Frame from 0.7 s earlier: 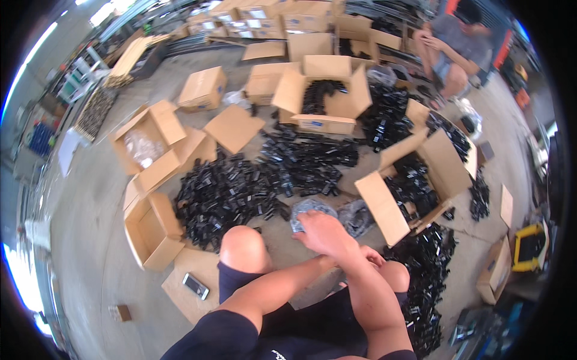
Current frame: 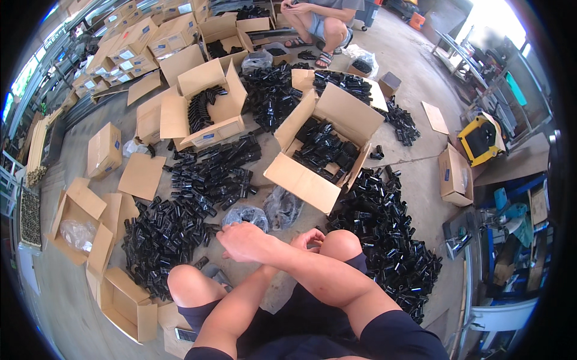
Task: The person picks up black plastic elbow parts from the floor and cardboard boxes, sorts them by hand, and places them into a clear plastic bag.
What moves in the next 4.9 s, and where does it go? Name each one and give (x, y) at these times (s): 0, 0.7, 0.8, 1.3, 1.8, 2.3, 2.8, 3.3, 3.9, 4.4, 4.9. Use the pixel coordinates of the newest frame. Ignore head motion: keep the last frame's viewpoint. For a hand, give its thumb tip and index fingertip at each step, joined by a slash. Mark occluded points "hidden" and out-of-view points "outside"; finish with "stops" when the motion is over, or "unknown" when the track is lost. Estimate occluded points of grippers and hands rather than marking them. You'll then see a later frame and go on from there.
left hand: (324, 252)/(325, 242) (312, 246)/(320, 218) (314, 247)/(322, 218) (317, 250)/(323, 222) (318, 254)/(325, 228) (310, 266)/(316, 251) (302, 282)/(309, 268) (290, 309)/(294, 306) (275, 308)/(277, 299) (282, 325)/(286, 310) (280, 333)/(276, 309)
right hand: (227, 257)/(229, 240) (221, 258)/(222, 241) (220, 258)/(221, 242) (223, 258)/(223, 242) (225, 243)/(230, 228) (239, 142)/(249, 104) (226, 157)/(239, 129) (192, 247)/(177, 223) (217, 205)/(220, 188) (179, 319)/(158, 292) (214, 301)/(202, 275)

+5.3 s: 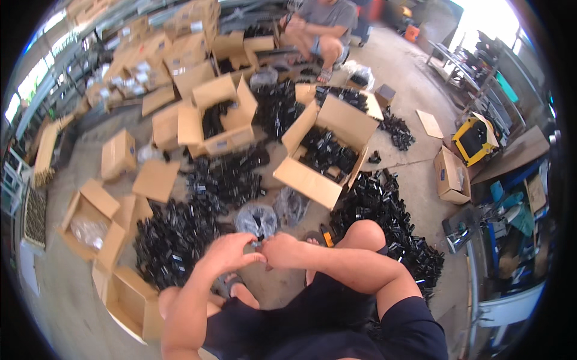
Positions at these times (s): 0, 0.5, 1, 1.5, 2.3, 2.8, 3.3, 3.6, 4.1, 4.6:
black plastic elbow part: hidden hidden hidden hidden hidden (218, 218) (240, 218) (237, 220) (236, 226) (213, 219)
small black plastic part: hidden hidden hidden hidden hidden hidden hidden (258, 223) (252, 206) (245, 186)
open cardboard box of black parts: (328, 153) (328, 153) (328, 153) (328, 153) (328, 153) (328, 153) (328, 153) (328, 153) (314, 144) (289, 147)
left hand: (261, 257)/(254, 241) (243, 239)/(232, 220) (217, 266)/(206, 242) (200, 244)/(197, 229) (220, 225)/(221, 219) (214, 223)/(214, 217) (236, 219)/(237, 218) (230, 219)/(234, 219) (233, 224)/(234, 224) (215, 221)/(215, 221)
right hand: (269, 266)/(265, 249) (268, 273)/(263, 253) (306, 247)/(298, 220) (319, 203)/(316, 189) (266, 229)/(265, 227) (261, 229)/(254, 224) (265, 233)/(263, 230) (264, 226)/(261, 224) (301, 161)/(303, 158) (250, 182)/(247, 178)

